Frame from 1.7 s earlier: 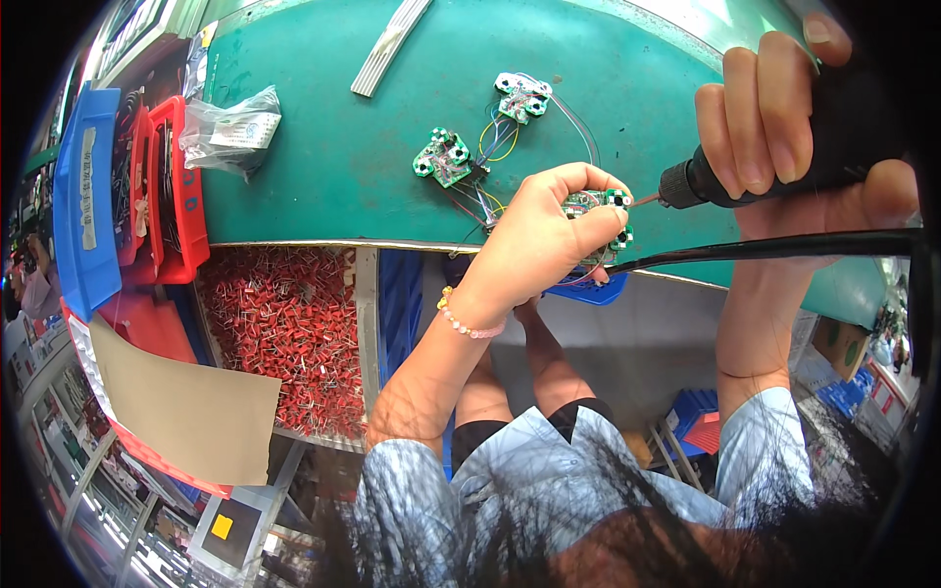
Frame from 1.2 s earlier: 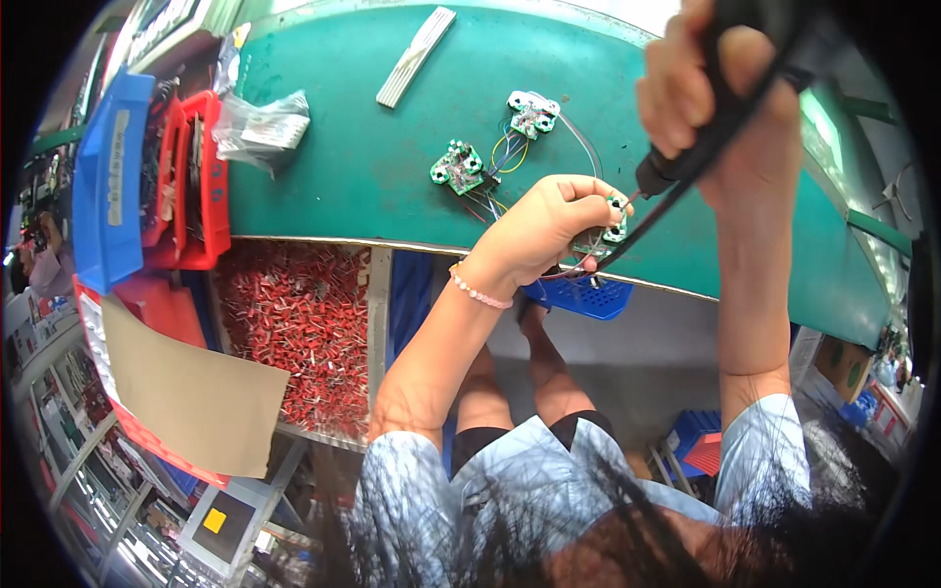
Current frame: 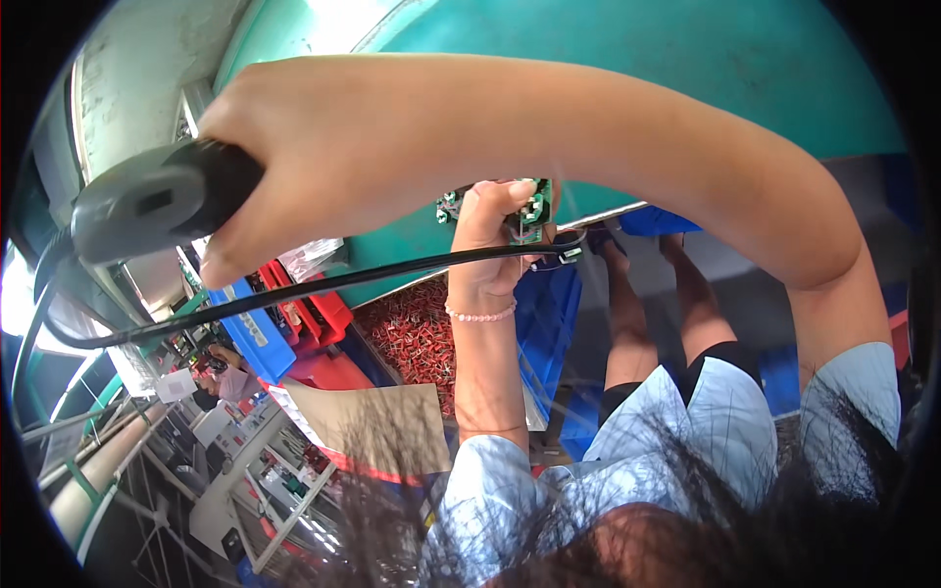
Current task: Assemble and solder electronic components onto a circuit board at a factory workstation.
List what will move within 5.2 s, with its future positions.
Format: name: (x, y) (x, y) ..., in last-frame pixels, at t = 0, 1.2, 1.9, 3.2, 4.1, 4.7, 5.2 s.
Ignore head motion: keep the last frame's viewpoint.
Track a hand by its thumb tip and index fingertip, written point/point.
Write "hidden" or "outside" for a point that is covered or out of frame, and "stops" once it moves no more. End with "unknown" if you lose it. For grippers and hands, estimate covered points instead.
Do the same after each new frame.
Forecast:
grey and black rotary tool: (184, 194) (161, 159) (122, 158) (182, 157) (330, 104) (396, 141) (411, 295)
green wired circuit board: (532, 210) (547, 228) (539, 216) (507, 235) (443, 188) (435, 158) (430, 138)
left hand: (520, 184)/(544, 179) (524, 190)/(539, 196) (522, 188)/(539, 194) (477, 213)/(512, 206) (435, 180)/(421, 170) (334, 274)/(332, 253) (399, 140)/(398, 123)
right hand: (216, 296)/(274, 230) (218, 269)/(240, 207) (209, 237)/(223, 184) (326, 193)/(316, 138) (401, 155)/(378, 81) (443, 180)/(407, 111) (672, 170)/(672, 147)

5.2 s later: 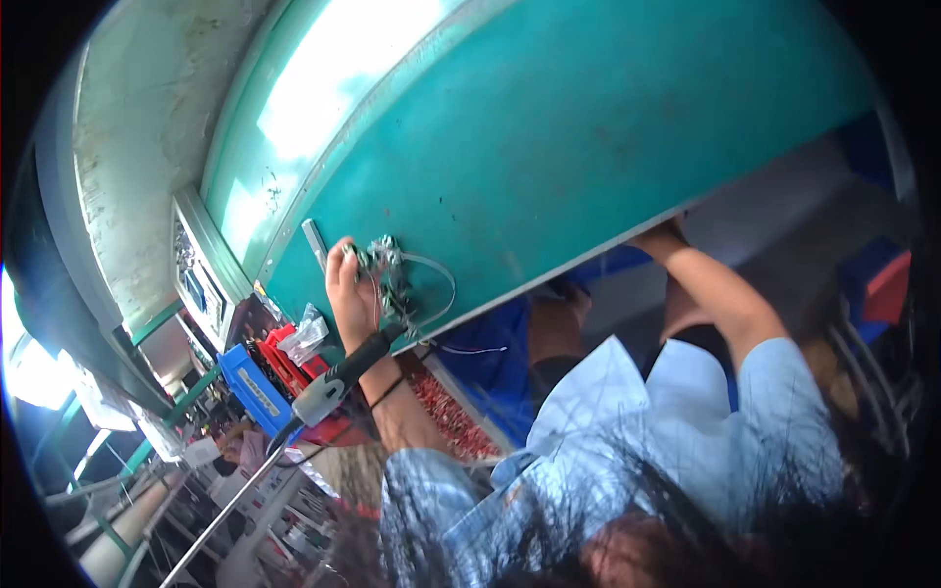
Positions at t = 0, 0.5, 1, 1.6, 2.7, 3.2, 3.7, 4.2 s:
grey and black rotary tool: (335, 382) (335, 382) (335, 382) (345, 389) (399, 302) (384, 327) (388, 357) (398, 343)
green wired circuit board: (368, 262) (417, 232) (458, 270) (458, 345) (459, 258) stops
left hand: (349, 259)/(347, 243) (421, 232)/(419, 216) (468, 248)/(461, 226) (326, 332)/(322, 307) (491, 247)/(462, 233) (487, 250)/(460, 241) stops
right hand: (593, 219)/(593, 196) (584, 215)/(587, 199) (595, 235)/(597, 219) (381, 380)/(321, 336) (392, 290)/(358, 235) (370, 318)/(342, 296) (383, 307)/(352, 263) (387, 304)/(364, 258)

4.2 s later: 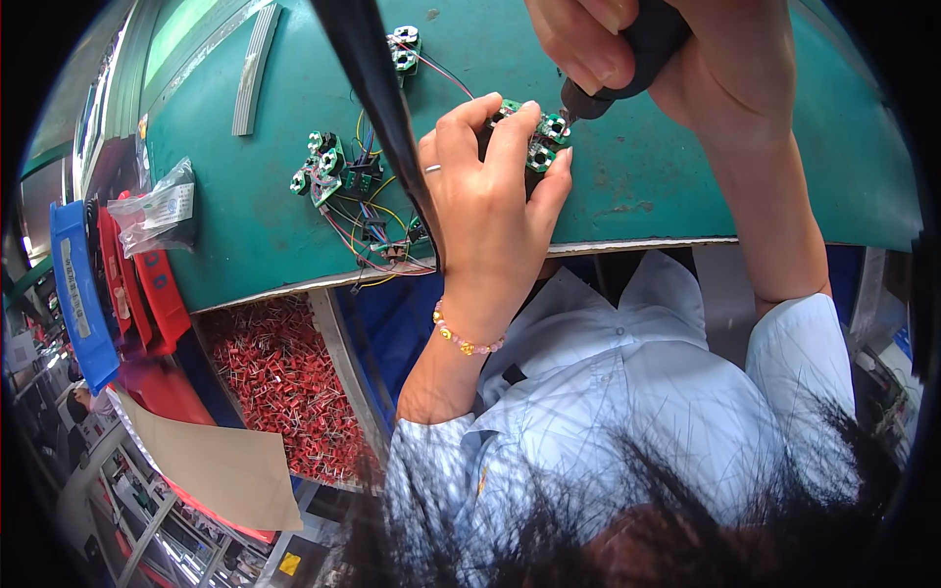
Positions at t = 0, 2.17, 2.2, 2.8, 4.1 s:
grey and black rotary tool: (647, 32) outside outside (128, 209) (128, 209)
green wired circuit board: (532, 137) (529, 132) (529, 132) (525, 151) (542, 187)
left hand: (553, 163)/(532, 114) (551, 140)/(502, 85) (554, 159)/(503, 94) (568, 199)/(509, 106) (536, 169)/(542, 145)
right hand: outside outside outside (585, 171)/(551, 106) (575, 166)/(552, 138)

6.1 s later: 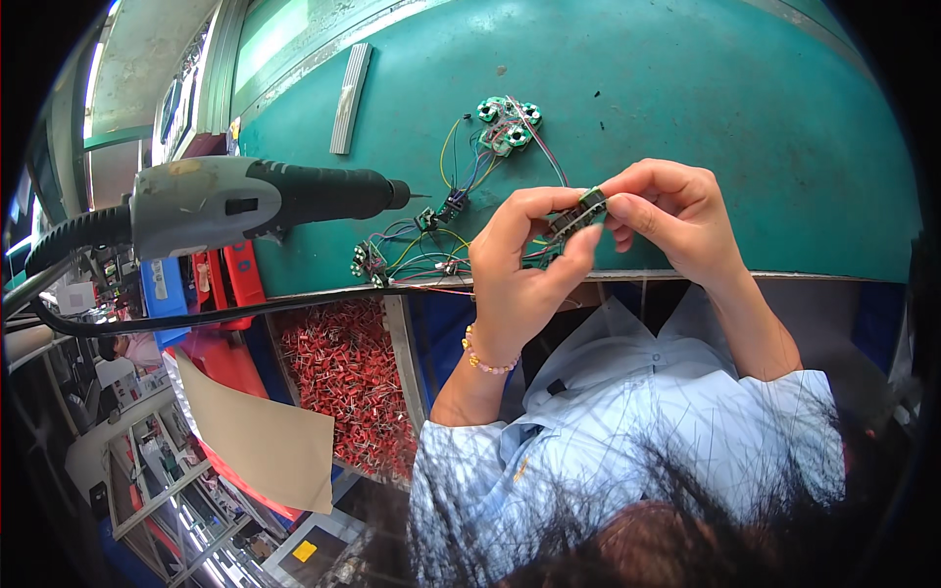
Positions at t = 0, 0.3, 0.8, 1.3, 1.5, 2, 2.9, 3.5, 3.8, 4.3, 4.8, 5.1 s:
green wired circuit board: (578, 219) (577, 228) (585, 236) (579, 232) (580, 231) (577, 236) (629, 212) (616, 222) stops
left hand: (578, 224)/(566, 196) (589, 224)/(575, 207) (592, 230)/(586, 215) (586, 222)/(575, 207) (597, 228)/(581, 210) (596, 235)/(580, 217) (636, 236)/(636, 208) (549, 172)/(520, 134) (519, 150)/(504, 116) (521, 157)/(497, 124) (535, 167)/(502, 126) (524, 162)/(507, 127)
right hand: (616, 202)/(602, 200) (618, 212)/(599, 199) (622, 216)/(597, 202) (620, 216)/(598, 204) (620, 215)/(598, 203) (620, 220)/(598, 207) (633, 126)/(619, 112) (545, 115)/(531, 102) (541, 110)/(539, 105) (539, 105)/(536, 111) (552, 124)/(535, 107) (550, 132)/(536, 116)

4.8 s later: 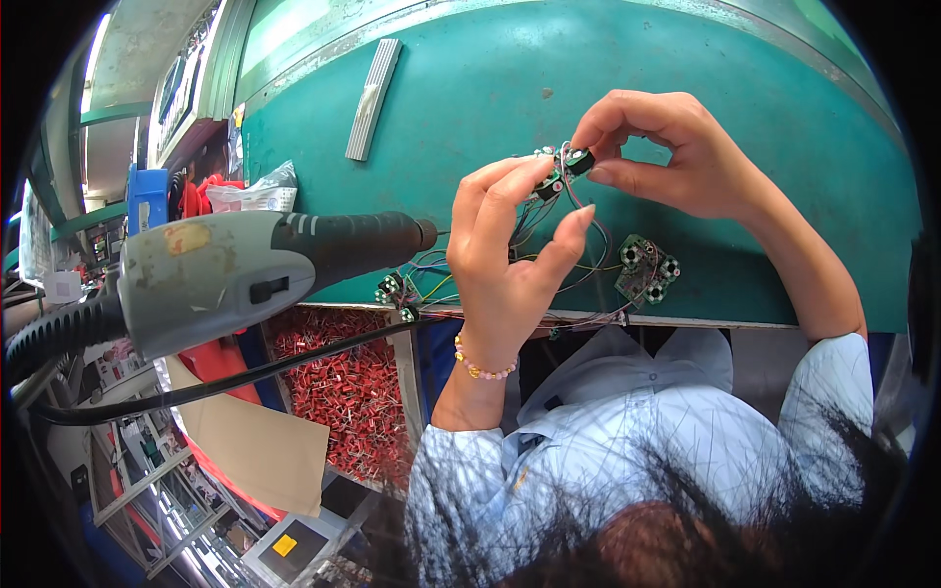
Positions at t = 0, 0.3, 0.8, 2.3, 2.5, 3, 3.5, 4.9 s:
green and white wired circuit board: (560, 171) (561, 178) (561, 190) (565, 186) (568, 180) (555, 167) (566, 174) (579, 206)
left hand: (578, 210)/(552, 163) (565, 202)/(557, 165) (564, 197)/(558, 179) (559, 215)/(533, 179) (549, 216)/(531, 179) (530, 215)/(509, 191) (520, 213)/(513, 195) (541, 209)/(546, 185)
right hand: (602, 168)/(587, 147) (600, 176)/(588, 158) (601, 180)/(587, 160) (604, 185)/(604, 163) (606, 179)/(609, 159) (605, 183)/(592, 155) (614, 188)/(600, 157) (608, 178)/(604, 176)

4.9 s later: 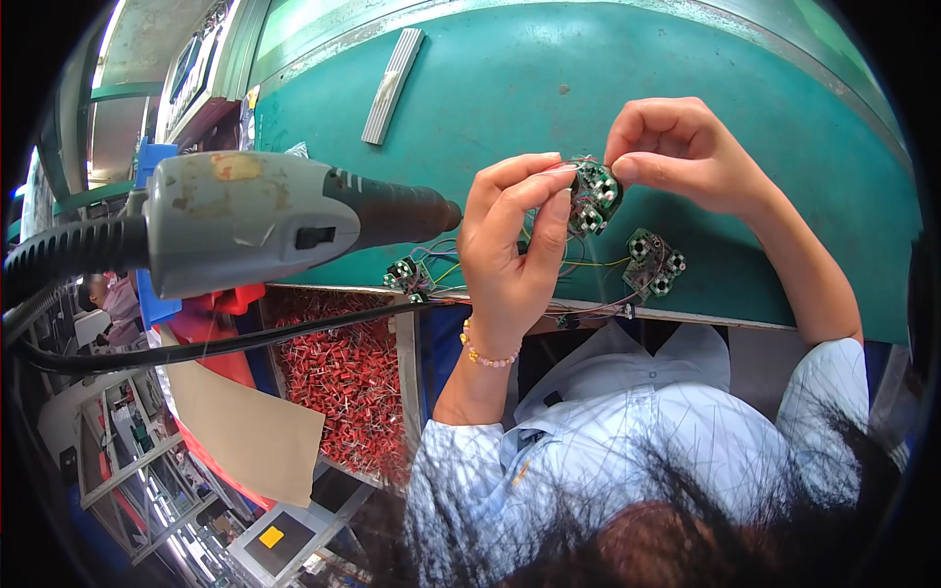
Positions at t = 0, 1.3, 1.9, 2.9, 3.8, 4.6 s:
green and white wired circuit board: (593, 196) (576, 111) (510, 155) (518, 139) stops
green wired circuit board: (407, 278) (407, 278) (376, 301) (432, 347) (456, 330) (472, 327)
left hand: (556, 196)/(562, 173) (463, 345)/(463, 336) (419, 296)/(348, 273) (491, 339)/(411, 307) (526, 341)/(443, 296) (532, 326)/(472, 295)
right hand: (622, 169)/(617, 169) (610, 98)/(594, 92) (495, 201)/(434, 85) (470, 342)/(463, 309) (510, 305)/(500, 285) (506, 337)/(503, 286)

